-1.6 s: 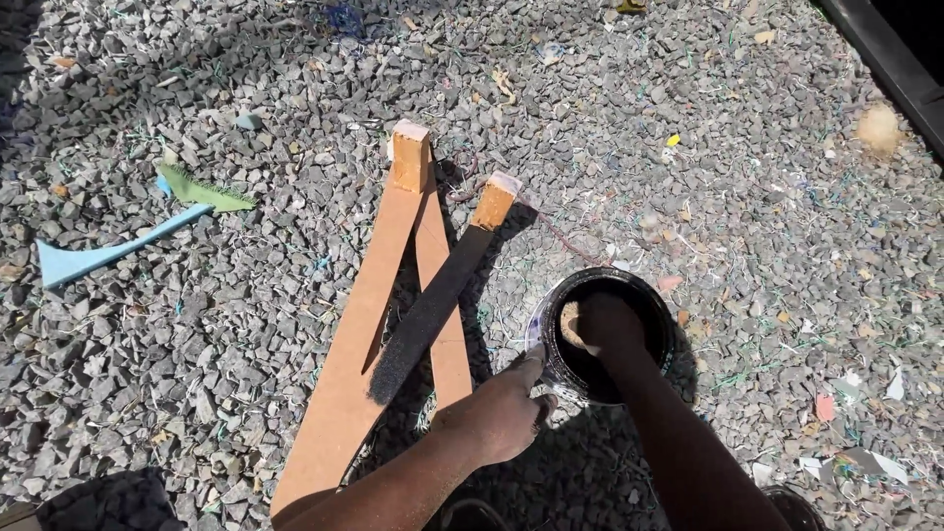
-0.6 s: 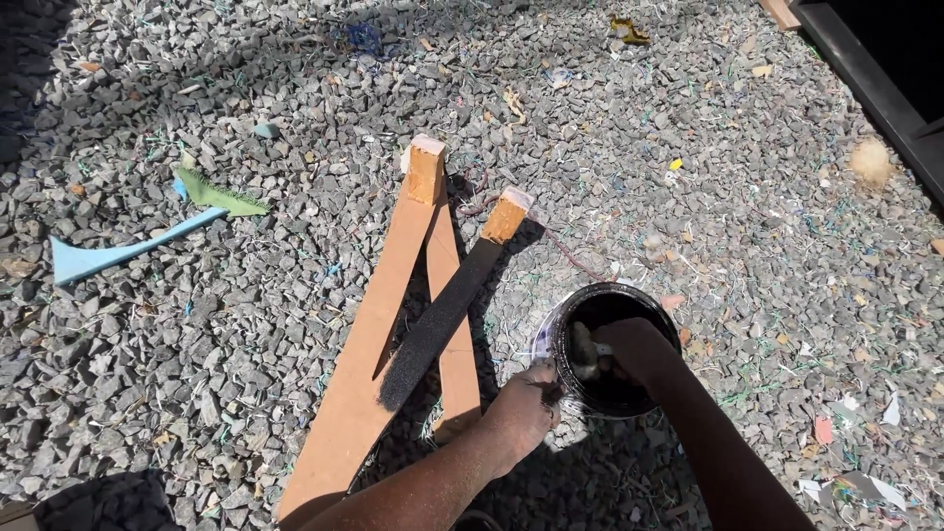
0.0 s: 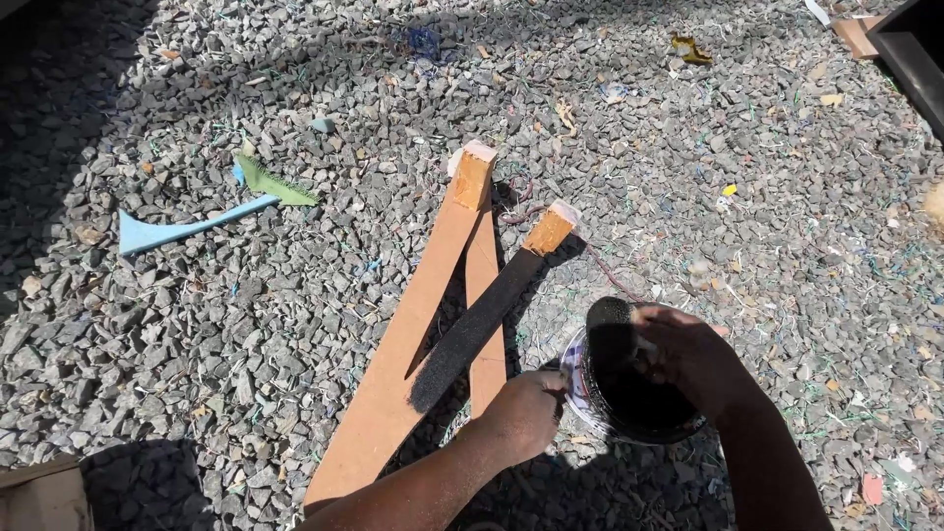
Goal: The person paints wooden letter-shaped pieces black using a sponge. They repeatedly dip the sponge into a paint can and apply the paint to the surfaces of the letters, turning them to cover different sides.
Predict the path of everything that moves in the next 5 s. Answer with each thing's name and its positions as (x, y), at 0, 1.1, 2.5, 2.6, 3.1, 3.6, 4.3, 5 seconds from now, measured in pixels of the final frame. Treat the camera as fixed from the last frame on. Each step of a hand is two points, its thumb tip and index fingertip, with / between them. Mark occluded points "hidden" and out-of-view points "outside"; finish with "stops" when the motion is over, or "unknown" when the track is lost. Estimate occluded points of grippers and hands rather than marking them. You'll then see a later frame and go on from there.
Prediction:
V-shaped wooden letter piece with end blocks: (431, 347) (443, 326) (453, 338) (451, 336) (450, 332) (444, 330) (450, 321) (467, 311)
paint-stained sponge: (611, 333) (433, 361) (375, 452) (459, 349) (351, 478) (521, 274) (462, 385) (590, 198)
left hand: (537, 398)/(557, 380) (378, 369)/(375, 375) (379, 367)/(370, 381) (377, 367)/(368, 380) (380, 363)/(363, 384) (368, 368)/(348, 394) (377, 340)/(370, 384) (399, 347)/(411, 363)
right hand: (636, 327)/(627, 318) (434, 371)/(437, 357) (384, 458)/(387, 452) (465, 362)/(465, 351) (372, 475)/(388, 470) (529, 276)/(526, 263) (483, 392)/(486, 380) (602, 190)/(609, 181)

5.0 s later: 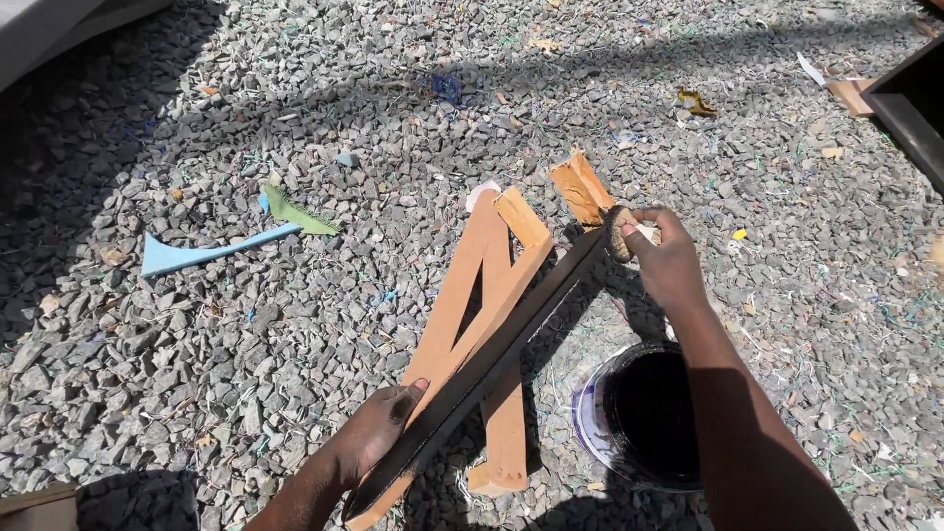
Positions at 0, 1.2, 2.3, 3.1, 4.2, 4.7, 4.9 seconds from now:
V-shaped wooden letter piece with end blocks: (490, 342) (495, 319) (495, 318) (488, 320) (484, 318) (471, 298) (482, 300)
paint-stained sponge: (619, 233) (420, 475) (555, 310) (564, 255) (517, 311) (416, 466) (444, 429)
left hand: (426, 374)/(434, 393) (434, 372)/(445, 419) (433, 371)/(438, 402) (435, 369)/(445, 403) (431, 369)/(435, 399) (437, 367)/(445, 401) (437, 354)/(450, 382)
right hand: (633, 225)/(638, 217) (437, 496)/(413, 472) (562, 318)/(558, 303) (568, 250)/(576, 257) (527, 311)/(528, 296) (435, 448)/(439, 445) (457, 449)/(443, 427)

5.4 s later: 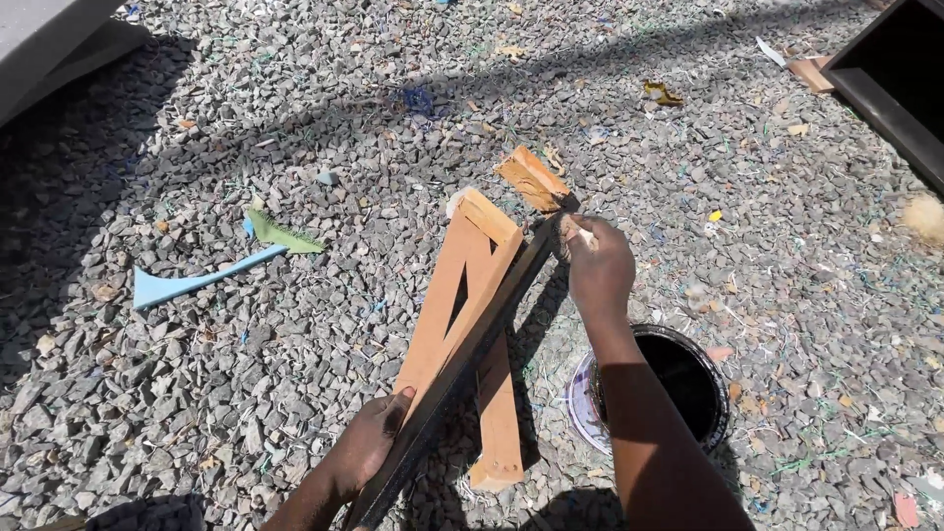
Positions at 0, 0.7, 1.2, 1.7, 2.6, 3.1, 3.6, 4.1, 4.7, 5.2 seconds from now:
V-shaped wooden letter piece with end blocks: (469, 339) (447, 316) (445, 316) (444, 314) (450, 313) (445, 314) (460, 302) (466, 300) (459, 323) (461, 320)
paint-stained sponge: (565, 233) (451, 370) (424, 420) outside (434, 462) (413, 361) (639, 393) (613, 395) (631, 391) (619, 397)
left hand: (412, 385)/(436, 414) (400, 360)/(406, 384) (404, 365)/(421, 394) (409, 361)/(407, 389) (420, 361)/(410, 399) (374, 353)/(414, 388) (490, 311)/(484, 342) (473, 304)/(467, 322) (417, 314)/(421, 333) (420, 330)/(429, 340)
right hand: (568, 239)/(570, 230) (455, 363)/(454, 356) (432, 412)/(428, 407) outside (440, 476)/(435, 460) (420, 357)/(428, 355) (637, 385)/(647, 385) (623, 393)/(627, 399) (652, 380)/(657, 391) (638, 375)/(622, 376)

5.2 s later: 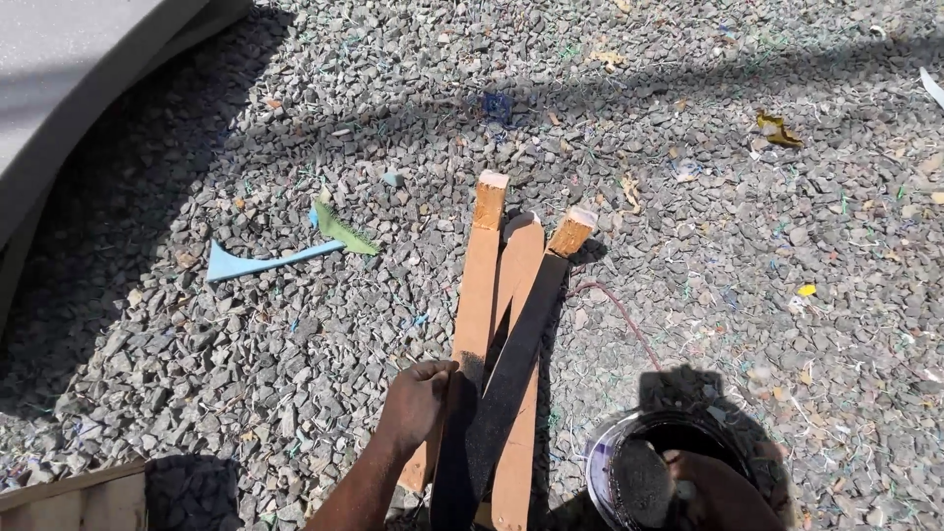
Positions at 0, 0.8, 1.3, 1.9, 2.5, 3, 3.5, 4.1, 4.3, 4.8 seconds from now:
V-shaped wooden letter piece with end blocks: (494, 361) (494, 361) (497, 380) (485, 347) (475, 308) (474, 307) (483, 303) (468, 301) (474, 292) (478, 303)
paint-stained sponge: (642, 481) (459, 288) (465, 302) (512, 370) (554, 293) (541, 305) (417, 349) (490, 308) (526, 277) (536, 290)
left hand: (451, 366)/(460, 373) (435, 352)/(447, 347) (432, 298)/(451, 319) (427, 279)/(428, 284) (442, 367)/(447, 370) (371, 384)/(362, 333) (390, 410)/(391, 374) (393, 407)/(398, 383) (395, 409)/(402, 375) (394, 419)/(398, 382)
right hand: (667, 465)/(651, 459) (467, 295)/(465, 293) (475, 315)/(468, 301) (518, 375)/(520, 363) (553, 296)/(561, 287) (535, 298)/(546, 301) (422, 349)/(431, 355) (505, 323)/(493, 306) (518, 285)/(523, 287) (529, 294)/(538, 292)

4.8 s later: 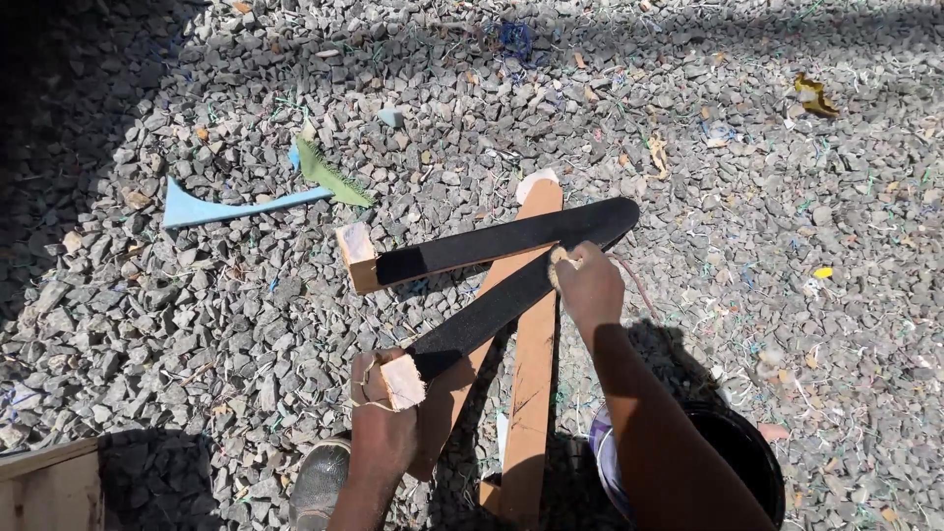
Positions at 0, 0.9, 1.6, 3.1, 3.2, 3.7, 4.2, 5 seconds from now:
V-shaped wooden letter piece with end blocks: (490, 277) (504, 281) (501, 281) (512, 290) (512, 290) (512, 290) (512, 290) (495, 254)
paint-stained sponge: (558, 267) (580, 261) (481, 373) (651, 446) (653, 447) (653, 480) (595, 443) (453, 356)
left hand: (395, 407)/(400, 365) (428, 397)/(421, 382) (381, 434)/(409, 383) (593, 454)/(595, 470) (602, 469)/(593, 482) (626, 471)/(626, 467) (497, 503)/(499, 514) (432, 393)/(415, 355)
right hand: (551, 271)/(558, 268) (590, 265)/(579, 256) (488, 376)/(492, 362) (647, 448)/(661, 447) (647, 448)/(663, 461) (678, 469)/(678, 485) (622, 432)/(600, 412) (468, 366)/(461, 365)

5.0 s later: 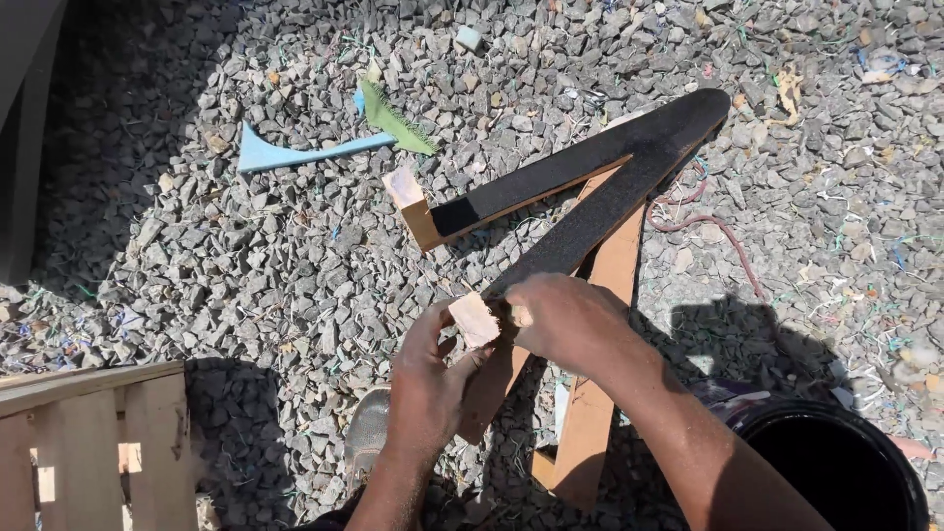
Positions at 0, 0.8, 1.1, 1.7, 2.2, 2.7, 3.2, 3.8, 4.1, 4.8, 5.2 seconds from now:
V-shaped wooden letter piece with end blocks: (568, 204) (572, 206) (599, 232) (608, 214) (602, 217) (597, 204) (666, 263) (684, 282) (687, 278) (692, 288) (700, 283)
paint-stained sponge: (510, 314) (512, 315) (574, 303) (519, 264) (504, 263) (506, 279) (674, 328) (567, 356) (567, 382) (570, 379) (580, 402)
left hand: (485, 352)/(468, 309) (497, 356)/(480, 310) (551, 409)/(534, 358) (487, 295)/(453, 257) (496, 311)/(465, 261) (492, 310)/(467, 275) (517, 292)/(502, 241) (522, 432)/(553, 358) (506, 431)/(541, 354) (522, 425)/(538, 343) (533, 429)/(569, 361)
right hand: (527, 327)/(519, 326) (542, 332)/(513, 316) (575, 295)/(580, 284) (525, 251)/(521, 247) (516, 250)/(496, 258) (518, 258)/(513, 272) (697, 320)/(683, 315) (592, 364)/(565, 353) (596, 393)/(569, 377) (588, 417)/(588, 424) (598, 389)/(575, 370)

